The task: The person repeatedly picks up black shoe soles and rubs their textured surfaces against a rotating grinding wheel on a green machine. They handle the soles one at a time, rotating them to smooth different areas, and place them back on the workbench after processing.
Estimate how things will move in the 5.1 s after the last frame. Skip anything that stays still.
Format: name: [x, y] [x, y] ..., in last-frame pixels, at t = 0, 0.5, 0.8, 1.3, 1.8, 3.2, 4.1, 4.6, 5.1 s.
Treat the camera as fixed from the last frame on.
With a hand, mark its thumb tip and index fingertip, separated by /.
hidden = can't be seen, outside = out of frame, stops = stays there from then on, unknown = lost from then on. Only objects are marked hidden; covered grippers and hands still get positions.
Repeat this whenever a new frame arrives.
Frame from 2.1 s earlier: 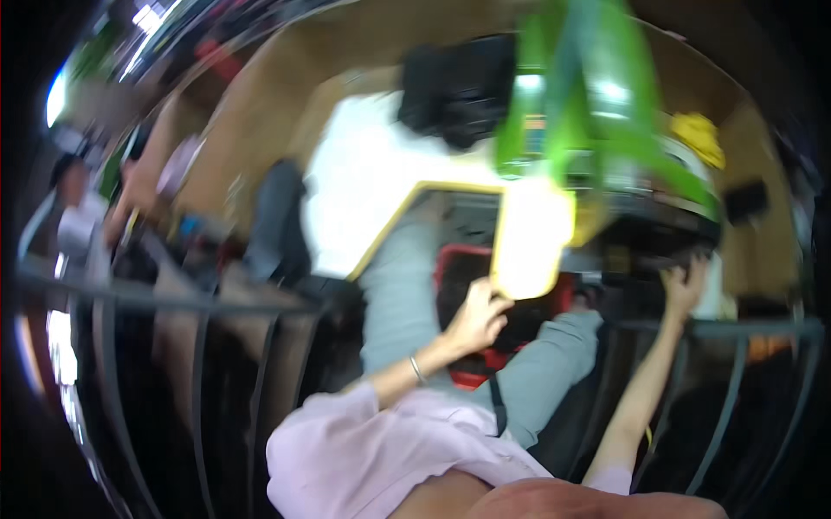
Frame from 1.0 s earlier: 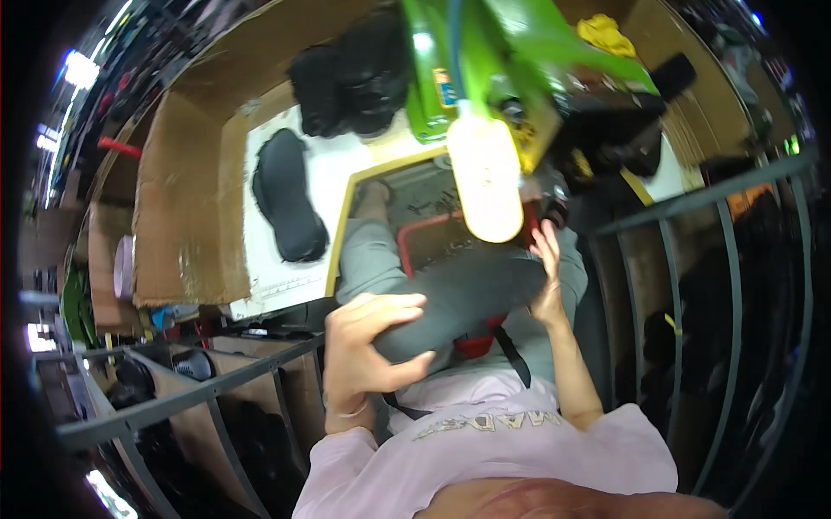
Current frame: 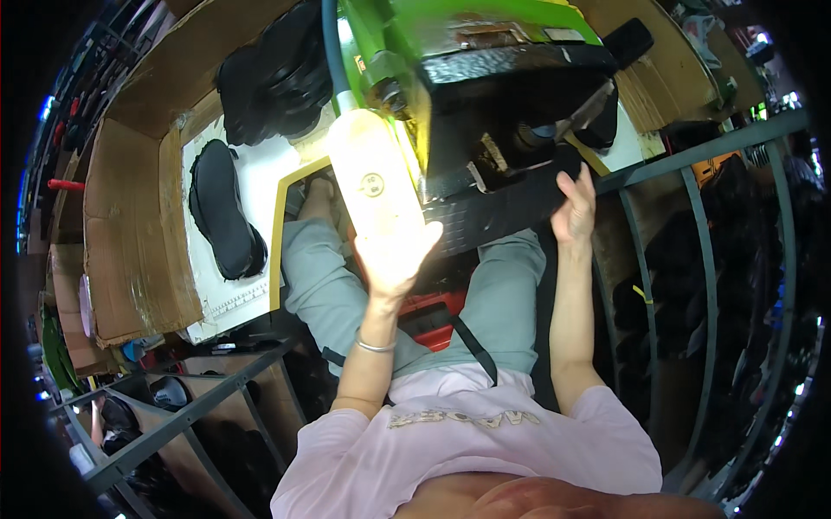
black shoe sole: [493, 214] [407, 256] [457, 235] [484, 220] [415, 256] hidden hidden hidden hidden
black shoe sole: [223, 208] [223, 208] [223, 208] [223, 208] [223, 208] [455, 264] [447, 221] [434, 251] [488, 231]
left hand: [431, 228]/[414, 210] [347, 285]/[341, 263] [455, 227]/[448, 211] [421, 243]/[400, 223] [347, 292]/[330, 288] [459, 246]/[448, 232] [369, 231]/[358, 216] [427, 288]/[424, 269] [442, 238]/[426, 224]
right hand: [561, 178]/[570, 151] [446, 222]/[459, 195] [466, 233]/[480, 203] [558, 199]/[558, 184] [441, 226]/[454, 201] [461, 315]/[459, 288] [519, 183]/[531, 153] [447, 223]/[461, 197] [541, 255]/[542, 244]

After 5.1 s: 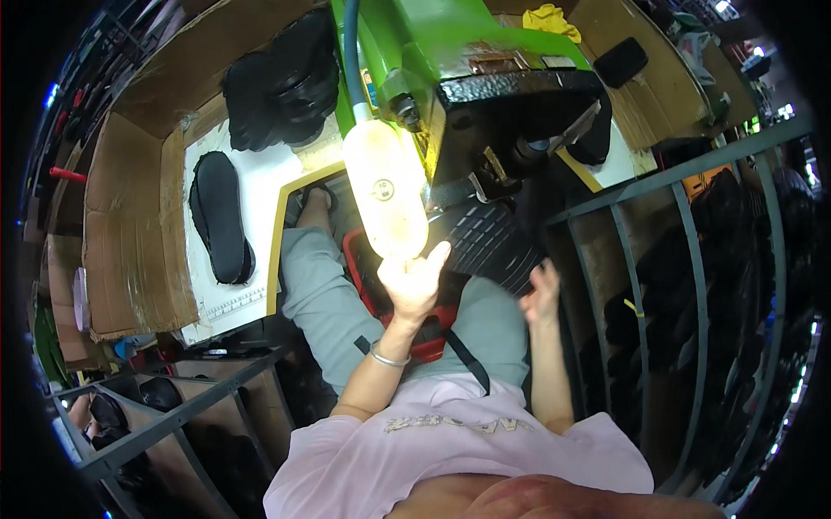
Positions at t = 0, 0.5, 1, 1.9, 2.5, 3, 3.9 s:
black shoe sole: [483, 244] [424, 248] [427, 258] hidden hidden hidden hidden
black shoe sole: [221, 217] [221, 217] [221, 217] [392, 304] [475, 270] [475, 223] [458, 260]
left hand: [438, 250]/[423, 235] [334, 273]/[327, 256] [444, 295]/[437, 283] [393, 317]/[367, 302] [446, 240]/[435, 235] [411, 251]/[396, 227] [456, 227]/[442, 227]
right hand: [534, 268]/[535, 258] [492, 209]/[491, 187] [435, 236]/[458, 218] [472, 313]/[475, 231] [500, 324]/[498, 314] [543, 202]/[552, 187] [426, 324]/[422, 309]

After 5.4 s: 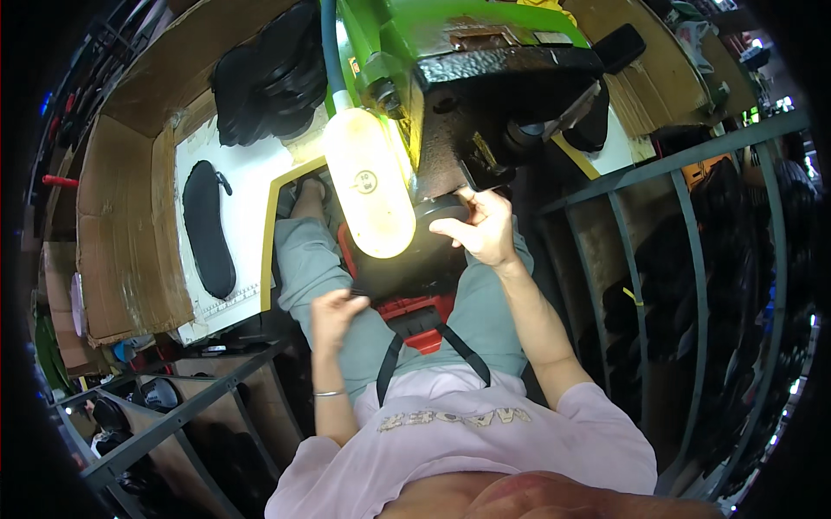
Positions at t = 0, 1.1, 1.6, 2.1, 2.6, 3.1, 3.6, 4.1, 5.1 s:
black shoe sole: [206, 230] [422, 300] [479, 248] [443, 222] [416, 252] [476, 246] [432, 226] [419, 250] hidden
left hand: [364, 304]/[362, 298] [402, 313]/[401, 306] [442, 234]/[436, 225] [372, 227]/[363, 212] [389, 297]/[388, 276] [442, 230]/[430, 212] [360, 260]/[346, 249] [434, 270]/[423, 262] [245, 93]/[253, 92]
right hand: [431, 224]/[443, 209] [467, 309]/[469, 242] [517, 290]/[516, 263] [525, 172]/[531, 149] [438, 218]/[451, 191] [501, 292]/[494, 273] [510, 194]/[512, 171] [424, 220]/[447, 202] [350, 129]/[364, 106]

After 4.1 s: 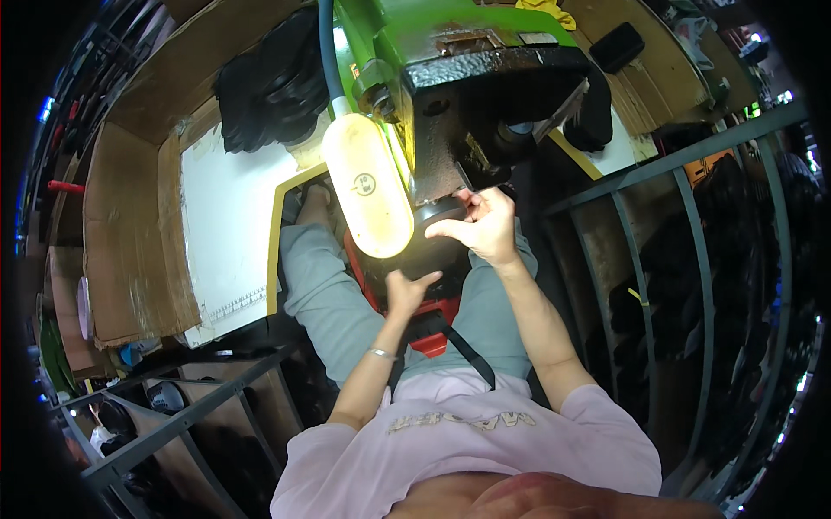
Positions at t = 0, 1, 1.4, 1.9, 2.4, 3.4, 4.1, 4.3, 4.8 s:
stack of black shoe soles: [273, 88] [279, 84] [272, 86] [212, 229] [220, 223] stops
black shoe sole: hidden [301, 52] [292, 53] [206, 194] [177, 226] [394, 338] [494, 245] [521, 223] [470, 256]
left hand: [439, 274]/[427, 266] [248, 100]/[257, 99] [251, 107]/[246, 99] [206, 275]/[202, 257] [199, 273]/[195, 255] [338, 386]/[333, 393] [458, 240]/[448, 225] [471, 239]/[456, 219] [457, 245]/[436, 225]
right hand: [427, 223]/[449, 205] [352, 135]/[366, 112] [293, 74]/[328, 58] [230, 233]/[250, 181] [298, 249]/[307, 217] [448, 324]/[460, 245] [540, 284]/[547, 250] [590, 223]/[598, 197] [495, 307]/[482, 288]

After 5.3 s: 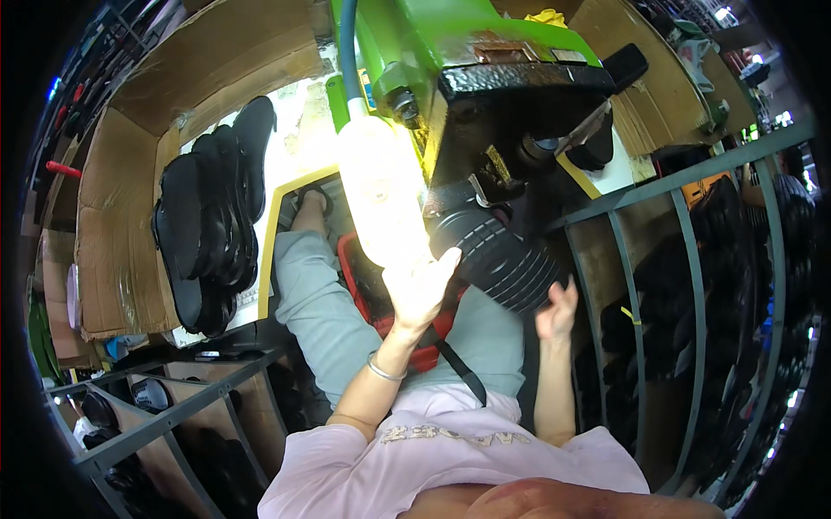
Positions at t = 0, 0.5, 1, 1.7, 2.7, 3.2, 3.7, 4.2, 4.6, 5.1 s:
black shoe sole: [497, 258] [454, 232] [402, 255] [435, 224] [396, 261] [410, 264] [456, 267] [485, 237] [413, 255] [477, 253]
left hand: [451, 256]/[438, 249] [392, 242]/[382, 228] [342, 291]/[323, 279] [374, 262]/[356, 251] [351, 297]/[341, 287] [389, 271]/[372, 271] [448, 234]/[441, 228] [420, 264]/[401, 238] [318, 287]/[310, 274] [446, 304]/[438, 280]
right hand: [551, 283]/[559, 263] [533, 178]/[538, 155] [483, 218]/[502, 188] [523, 187]/[541, 167] [444, 234]/[462, 208] [442, 231]/[457, 207] [440, 318]/[438, 296] [558, 226]/[562, 211] [462, 235]/[476, 219] [489, 248]/[505, 224]

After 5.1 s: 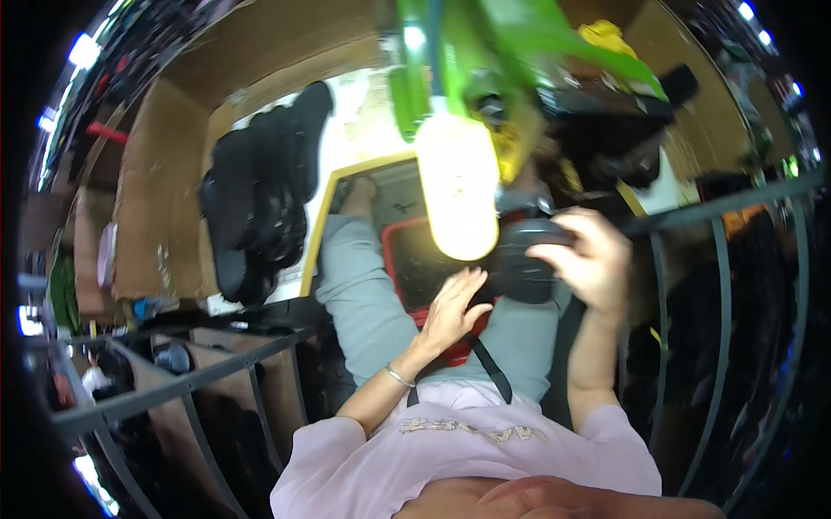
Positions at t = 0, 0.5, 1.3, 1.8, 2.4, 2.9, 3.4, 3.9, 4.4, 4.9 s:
black shoe sole: [526, 257] [635, 131] [596, 73] [601, 97] [599, 100] hidden hidden hidden hidden hidden
black shoe sole: [231, 188] [228, 180] [231, 184] [277, 213] [425, 252] [517, 277] [546, 250] [461, 262] [490, 272] [526, 236]
left hand: [486, 304]/[481, 279] [240, 241]/[235, 226] [245, 247]/[235, 231] [262, 332]/[217, 291] [415, 254]/[403, 220] [510, 249]/[503, 235] [479, 254]/[465, 237] [411, 310]/[402, 293] [482, 256]/[473, 244] [470, 245]/[456, 219]
right hand: [537, 253]/[555, 231] [650, 155]/[667, 149] [558, 76]/[569, 60] [578, 129]/[583, 119] [574, 145]/[594, 121] [502, 330]/[509, 300] [595, 261]/[607, 238] [497, 246]/[518, 208] [482, 331]/[478, 316] [603, 200]/[600, 184]

